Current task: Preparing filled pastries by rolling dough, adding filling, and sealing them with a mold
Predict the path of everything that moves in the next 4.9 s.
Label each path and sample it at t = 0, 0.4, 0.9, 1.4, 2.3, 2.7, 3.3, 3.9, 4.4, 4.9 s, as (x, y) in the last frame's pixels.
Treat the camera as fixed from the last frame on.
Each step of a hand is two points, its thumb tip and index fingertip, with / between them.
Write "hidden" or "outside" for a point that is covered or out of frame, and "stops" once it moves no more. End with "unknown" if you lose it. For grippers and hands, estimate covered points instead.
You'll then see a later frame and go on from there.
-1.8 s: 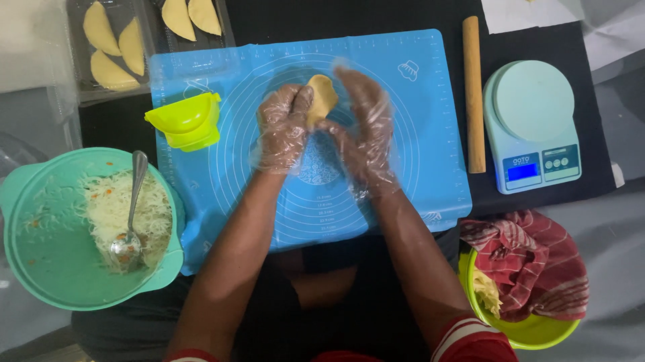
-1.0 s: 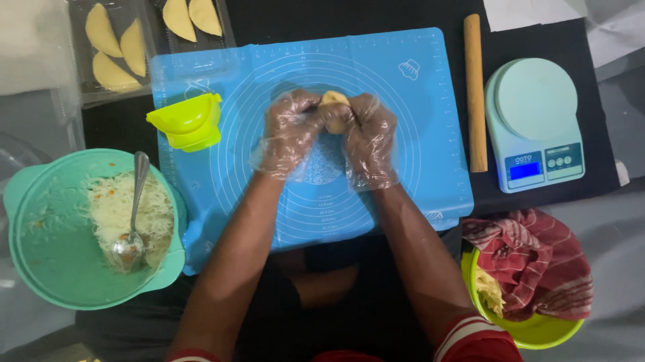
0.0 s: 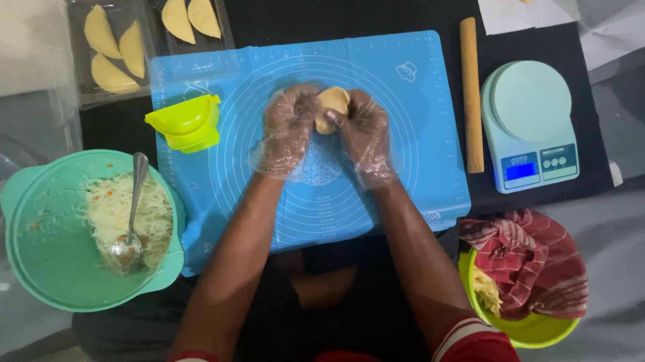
pale yellow dough piece: (332, 109) (323, 124) (335, 109) (325, 101) (324, 107) (328, 110) (331, 116) (330, 110) (333, 103) (334, 116)
left hand: (323, 95)/(319, 90) (320, 95)/(321, 99) (337, 111)/(326, 83) (312, 96)/(306, 74) (323, 105)/(308, 72) (330, 108)/(318, 81) (335, 113)/(326, 82) (339, 107)/(332, 85) (329, 96)/(323, 90) (351, 107)/(338, 91)
right hand: (316, 113)/(327, 101) (316, 111)/(323, 116) (344, 103)/(340, 100) (340, 100)/(333, 102) (339, 105)/(343, 94) (332, 112)/(334, 107) (335, 110)/(337, 112) (331, 98)/(335, 92) (318, 102)/(333, 89) (343, 93)/(331, 94)

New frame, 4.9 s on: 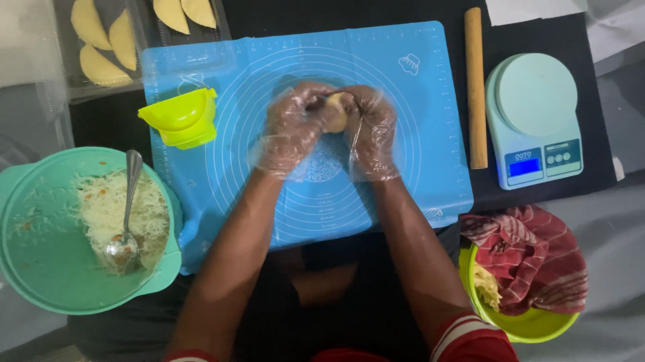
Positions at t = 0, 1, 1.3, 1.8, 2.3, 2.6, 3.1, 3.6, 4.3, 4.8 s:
pale yellow dough piece: (336, 112) (330, 114) (331, 97) (328, 113) (324, 106) (328, 107) (324, 107) (333, 96) (322, 105) (337, 116)
left hand: (353, 102)/(340, 85) (336, 102)/(325, 89) (329, 95)/(317, 84) (334, 92)/(326, 87) (316, 85)/(310, 88) (335, 86)/(319, 71) (316, 90)/(313, 84) (334, 90)/(310, 64) (313, 84)/(310, 84) (338, 99)/(328, 102)
right hand: (345, 87)/(332, 88) (340, 94)/(336, 97) (373, 81)/(356, 72) (333, 97)/(330, 101) (329, 98)/(331, 96) (333, 94)/(337, 86) (330, 93)/(329, 95) (327, 93)/(337, 83) (324, 91)/(324, 101) (349, 94)/(344, 99)

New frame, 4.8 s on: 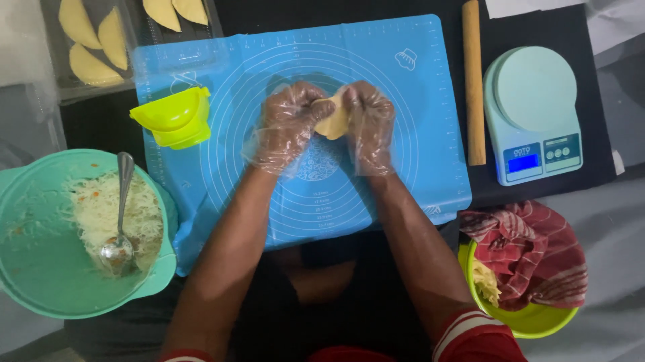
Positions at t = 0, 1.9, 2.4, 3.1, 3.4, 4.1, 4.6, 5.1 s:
pale yellow dough piece: (334, 115) (313, 165) (312, 158) (311, 148) (312, 152) (313, 159) (315, 148) (320, 140)
left hand: (334, 98)/(324, 100) (291, 184)/(307, 161) (308, 194)/(317, 160) (302, 193)/(312, 163) (299, 188)/(311, 168) (300, 190)/(311, 168) (299, 193)/(310, 165) (306, 202)/(316, 163)
right hand: (346, 92)/(341, 97) (325, 105)/(322, 82) (258, 104)/(275, 41) (307, 45)/outside (297, 81)/(301, 38) (279, 88)/(299, 36) (280, 75)/(305, 36) (485, 61)/(504, 64)

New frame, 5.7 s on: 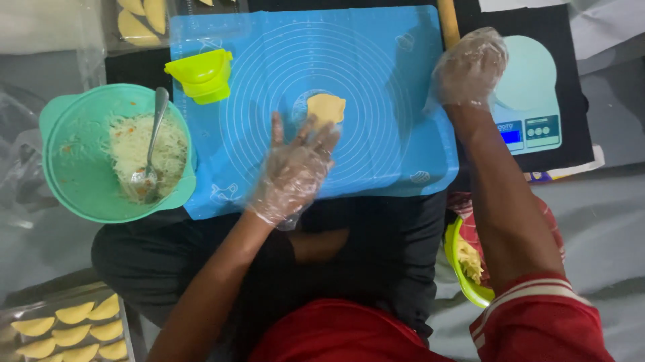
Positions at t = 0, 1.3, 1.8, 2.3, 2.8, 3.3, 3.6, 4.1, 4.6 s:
wooden rolling pin: (457, 60) (366, 95) (364, 88) (362, 103) (362, 108) (362, 115) (361, 120) (359, 125) (360, 130)
left hand: (331, 153)/(340, 126) (327, 63)/(316, 23) (326, 47)/(314, 5) (322, 73)/(311, 36) (321, 86)/(313, 50) (321, 100)/(312, 66) (322, 109)/(309, 73) (327, 126)/(313, 86) (322, 134)/(314, 99)
right hand: (465, 52)/(479, 47) (370, 60)/(352, 20) (361, 40)/outside (353, 75)/(357, 38) (346, 87)/(353, 52) (340, 101)/(351, 66) (339, 113)/(349, 75) (338, 124)/(350, 85) (340, 144)/(350, 93)

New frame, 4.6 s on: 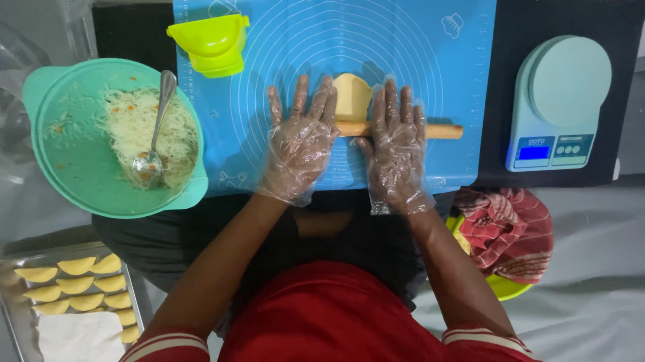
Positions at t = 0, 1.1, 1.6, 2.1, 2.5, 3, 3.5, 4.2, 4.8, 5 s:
wooden rolling pin: (381, 130) (391, 164) (398, 126) (400, 100) (399, 83) (405, 69) (400, 86) (389, 116) (387, 126) (386, 133)
left hand: (339, 130)/(335, 88) (328, 164)/(335, 136) (360, 89)/(350, 47) (367, 49)/(355, 2) (367, 23)/outside unknown
right hand: (357, 142)/(378, 89) (381, 174)/(377, 144) (385, 132)/(376, 111) (396, 62)/(409, 19) (360, 72)/outside (419, 13)/outside (403, 37)/outside (378, 88)/(404, 51) (352, 130)/(400, 76) (354, 140)/(393, 89)

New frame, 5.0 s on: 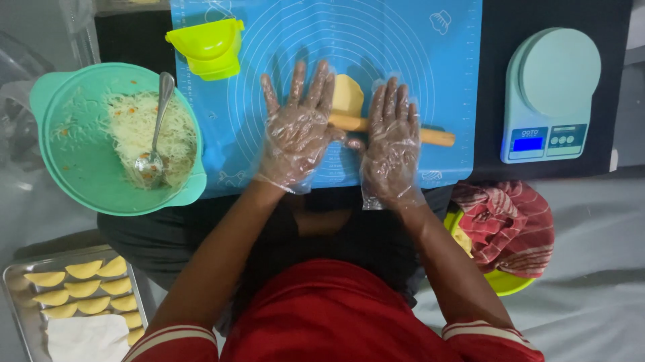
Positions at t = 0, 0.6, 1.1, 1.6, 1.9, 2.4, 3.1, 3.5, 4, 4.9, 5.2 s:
pale yellow dough piece: (345, 105) (345, 105) (345, 105) (345, 105) (341, 112) (339, 119) (346, 129) (350, 108) (344, 102) stops
wooden rolling pin: (375, 127) (372, 145) (416, 133) (439, 102) (439, 102) (424, 119) (410, 127) (449, 90) (466, 79) (386, 116) (386, 103)
left hand: (356, 131)/(333, 68) (336, 157)/(324, 107) (331, 120)/(318, 74) (340, 89)/(345, 64) (339, 90)/(357, 69) (336, 101)/(331, 95) (343, 122)/(339, 115) (335, 100)/(334, 97) (301, 96)/(304, 85) (352, 83)/(328, 36) (343, 63)/(327, 19)
right hand: (346, 136)/(382, 86) (352, 164)/(363, 118) (398, 148)/(394, 120) (370, 105)/(381, 87) (358, 101)/(362, 93) (345, 98)/(348, 86) (361, 126)/(360, 117) (361, 98)/(361, 88) (430, 69)/(447, 48) (359, 100)/(359, 70) (370, 70)/(379, 28)

